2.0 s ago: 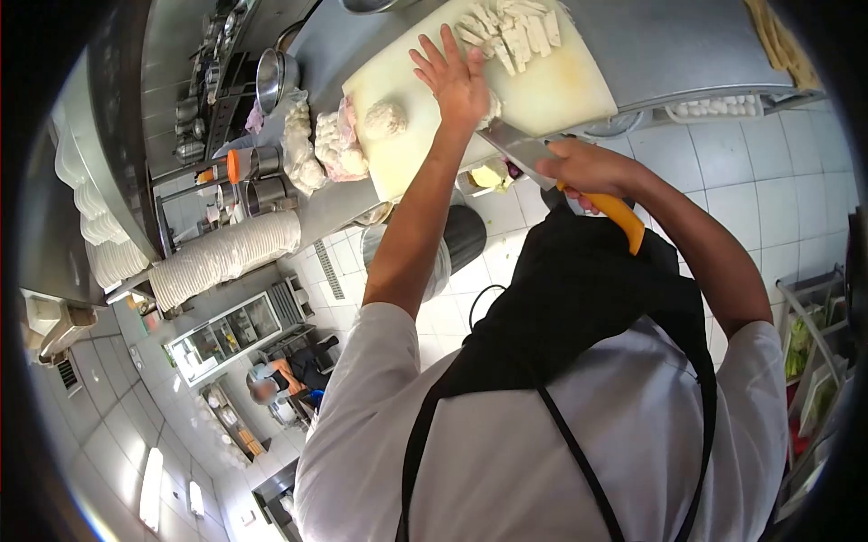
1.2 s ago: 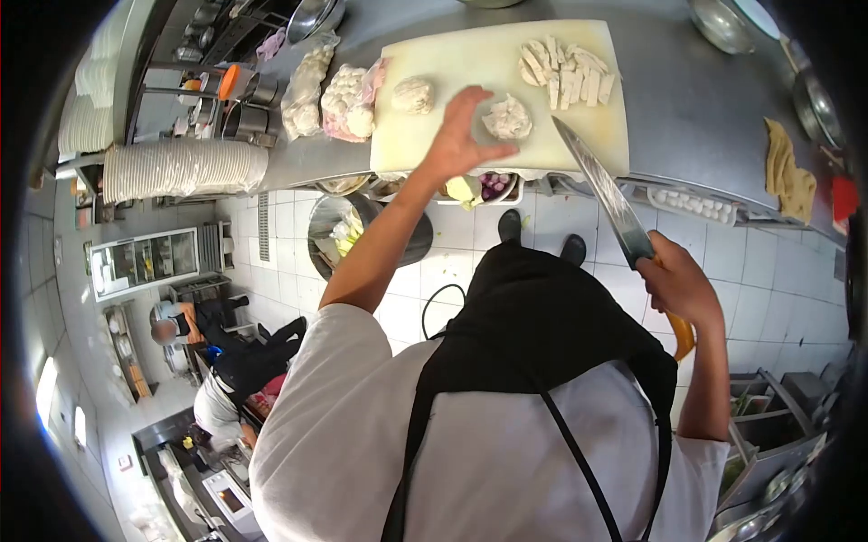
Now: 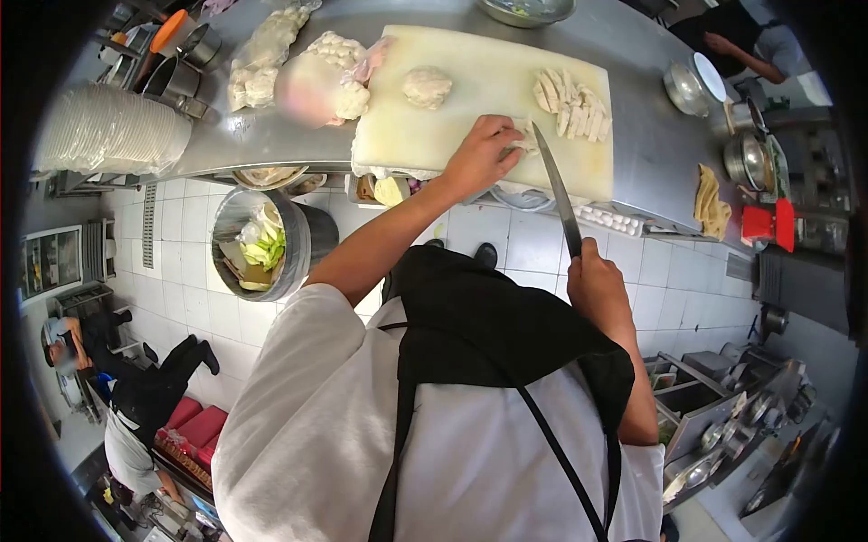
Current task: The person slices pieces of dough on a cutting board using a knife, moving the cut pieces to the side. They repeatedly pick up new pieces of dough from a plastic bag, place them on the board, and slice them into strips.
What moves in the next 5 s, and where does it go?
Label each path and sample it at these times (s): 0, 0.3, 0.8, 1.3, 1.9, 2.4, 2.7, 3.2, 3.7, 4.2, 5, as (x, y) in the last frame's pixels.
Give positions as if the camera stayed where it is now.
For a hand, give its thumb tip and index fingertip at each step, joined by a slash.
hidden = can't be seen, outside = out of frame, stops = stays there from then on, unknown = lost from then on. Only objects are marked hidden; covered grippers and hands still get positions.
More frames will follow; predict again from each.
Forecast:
long knife with yellow handle: (571, 230) (554, 202) (558, 216) (556, 189) (542, 184) (550, 203) (547, 201) (545, 134) (602, 167) (573, 214) (571, 232)
round pale dough piece: (519, 137) (517, 136) (512, 137) (512, 137) (508, 139) (504, 138) (502, 140) (509, 139) (517, 88) hidden hidden
round pale dough piece: (427, 87) (427, 87) (427, 87) (427, 87) (427, 87) (427, 87) (427, 87) (427, 87) (427, 87) (410, 76) (493, 136)
left hand: (518, 153)/(520, 139) (517, 152)/(519, 139) (512, 148)/(514, 136) (509, 150)/(509, 136) (508, 151)/(509, 137) (505, 146)/(505, 134) (505, 148)/(506, 136) (517, 154)/(508, 129) (520, 105)/(510, 75) (424, 86)/(412, 51) (502, 142)/(493, 117)
right hand: (578, 263)/(584, 260) (559, 227)/(564, 222) (564, 244)/(570, 239) (559, 211)/(568, 208) (547, 202)/(554, 201) (554, 225)/(562, 221) (547, 223)/(556, 213) (549, 149)/(555, 147) (602, 184)/(601, 192) (580, 235)/(582, 246) (579, 242)/(577, 259)

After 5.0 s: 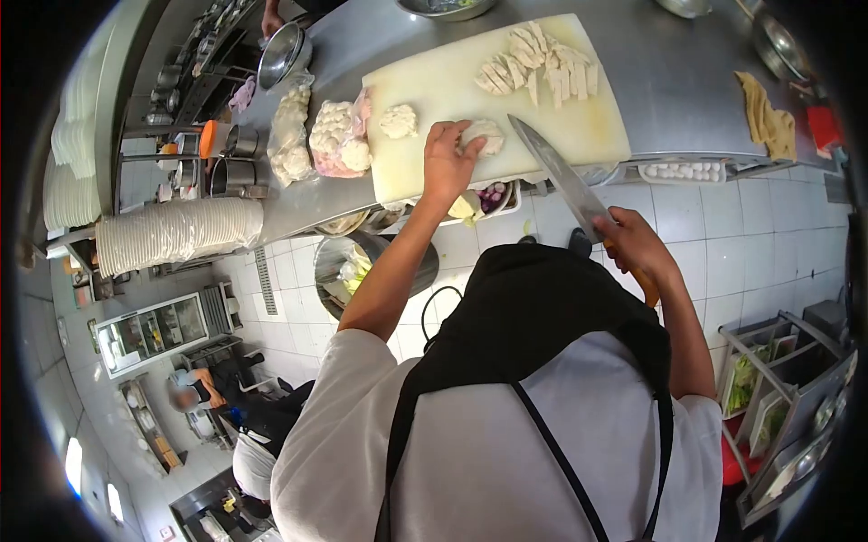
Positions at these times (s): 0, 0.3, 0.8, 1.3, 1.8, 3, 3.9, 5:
long knife with yellow handle: (586, 209) (582, 209) (577, 206) (560, 203) (553, 205) (553, 185) (563, 206) (550, 197)
round pale dough piece: (480, 138) (488, 133) (490, 134) (490, 134) (491, 135) (500, 133) (470, 128) (465, 130)
left hand: (485, 142)/(468, 122) (477, 106)/(459, 93) (499, 93)/(471, 62) (496, 90)/(467, 61) (493, 87)/(463, 62) (481, 138)/(501, 128) (474, 132)/(465, 99) (462, 146)/(459, 128)
right hand: (597, 217)/(603, 236) (590, 216)/(598, 235) (582, 215)/(588, 234) (566, 213)/(572, 230) (558, 214)/(565, 230) (571, 212)/(582, 209) (580, 244)/(586, 230) (566, 230)/(572, 220)

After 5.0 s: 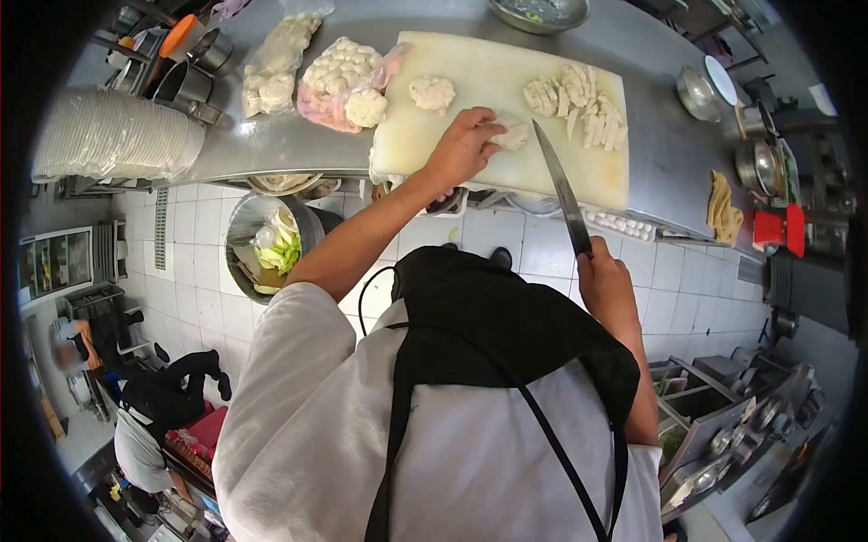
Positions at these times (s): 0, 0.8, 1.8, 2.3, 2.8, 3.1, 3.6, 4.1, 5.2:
long knife with yellow handle: (575, 225) (553, 190) (560, 182) (556, 200) (558, 189) (554, 197) (551, 184) (545, 197) (603, 207)
left hand: (496, 146)/(503, 128) (497, 138)/(500, 128) (496, 139)/(497, 129) (495, 132)/(494, 127) (493, 131)/(493, 125) (494, 131)/(493, 125) (491, 130)/(492, 125) (490, 129)/(491, 124) (471, 97)/(462, 65)
right hand: (583, 258)/(588, 250) (560, 210)/(568, 203) (563, 200)/(569, 198) (559, 222)/(567, 217) (562, 211)/(570, 209) (557, 219)/(565, 216) (555, 202)/(562, 203) (546, 217)/(557, 214) (604, 229)/(605, 236)

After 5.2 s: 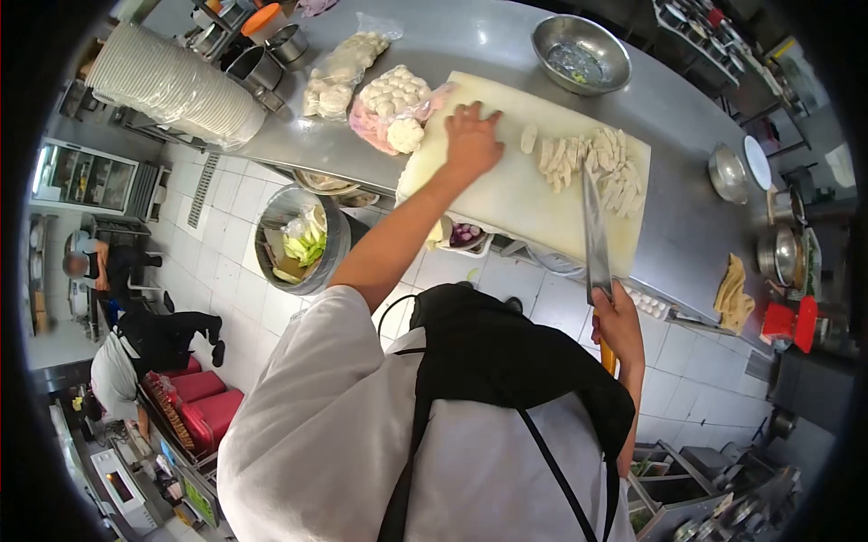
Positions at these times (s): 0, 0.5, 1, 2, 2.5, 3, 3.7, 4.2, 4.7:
long knife with yellow handle: (598, 268) (572, 288) (561, 288) (531, 272) (519, 259) (570, 300) (585, 288) (577, 288) (574, 269)
round pale dough piece: (469, 125) (505, 188) (507, 192) (505, 192) (507, 193) (508, 190) (536, 196) stops
left hand: (499, 144)/(496, 113) (520, 164)/(508, 135) (541, 160)/(525, 120) (536, 154)/(521, 118) (539, 156)/(529, 119) (537, 164)/(525, 122) (529, 215)/(536, 187) (526, 213)/(532, 197) (525, 210)/(531, 196)
right hand: (595, 289)/(595, 297) (577, 295)/(575, 315) (566, 291)/(559, 306) (536, 273)/(529, 287) (521, 262)/(518, 274) (582, 321)/(585, 332) (588, 312)/(591, 313) (583, 313)/(587, 310) (577, 289)/(582, 285)

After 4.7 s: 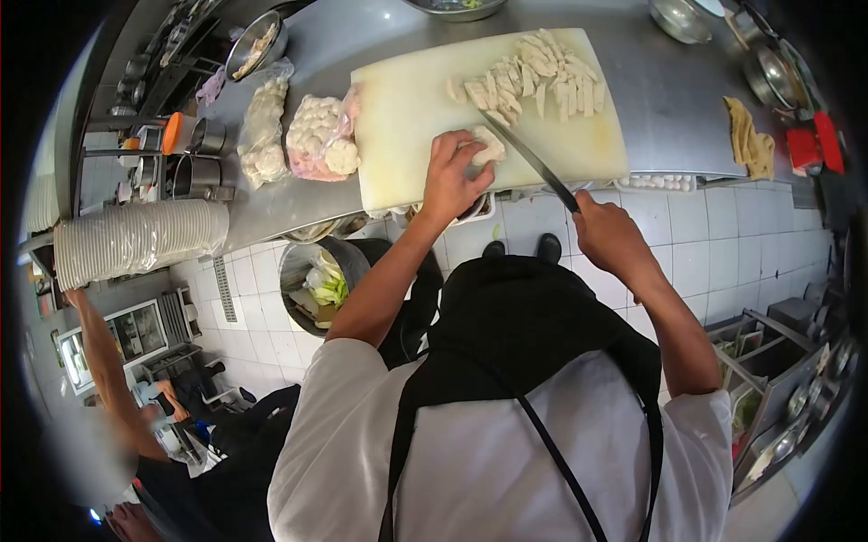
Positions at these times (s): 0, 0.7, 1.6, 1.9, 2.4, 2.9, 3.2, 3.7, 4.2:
long knife with yellow handle: (566, 198) (547, 196) (547, 190) (555, 195) (544, 201) (545, 202) (546, 206) (545, 160) (603, 160)
round pale dough piece: (486, 146) (482, 142) (479, 148) (480, 148) (478, 149) (473, 151) (471, 158) (474, 155) (469, 114)
left hand: (486, 164)/(483, 148) (478, 157)/(478, 148) (475, 155)/(475, 148) (472, 155)/(471, 148) (472, 154)/(470, 148) (467, 155)/(465, 149) (469, 157)/(467, 152) (476, 160)/(469, 152) (484, 126)/(470, 108)
right hand: (578, 218)/(583, 209) (565, 218)/(570, 211) (565, 211)/(568, 200) (572, 217)/(575, 207) (563, 225)/(561, 212) (562, 222)/(568, 215) (568, 228)/(568, 220) (566, 184)/(563, 171) (611, 178)/(616, 179)

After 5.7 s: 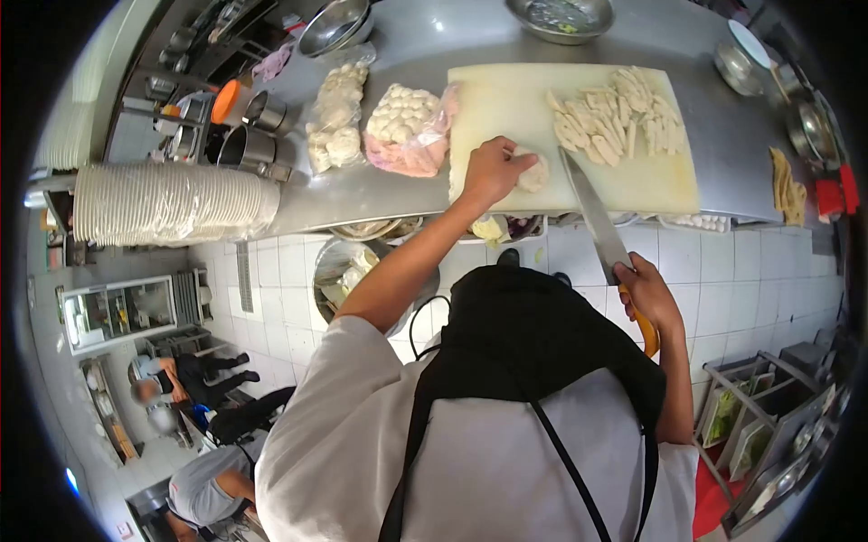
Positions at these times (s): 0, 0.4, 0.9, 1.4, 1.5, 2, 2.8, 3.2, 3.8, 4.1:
long knife with yellow handle: (610, 248) (623, 261) (621, 266) (612, 260) (604, 249) (596, 252) (568, 235) (537, 247) (656, 286) (644, 277)
round pale dough piece: (529, 169) (545, 171) (540, 170) (541, 171) (542, 171) (544, 172) (548, 175) stops
left hand: (531, 160)/(513, 148) (536, 162)/(514, 153) (555, 121)/(521, 95) stops
right hand: (618, 265)/(620, 277) (632, 274)/(632, 284) (629, 277)/(625, 288) (615, 266)/(609, 277) (607, 258)/(601, 270) (601, 263)/(599, 274) (572, 241)/(574, 248) (544, 256)/(552, 264) (659, 319)/(660, 316) (650, 305)/(652, 297)

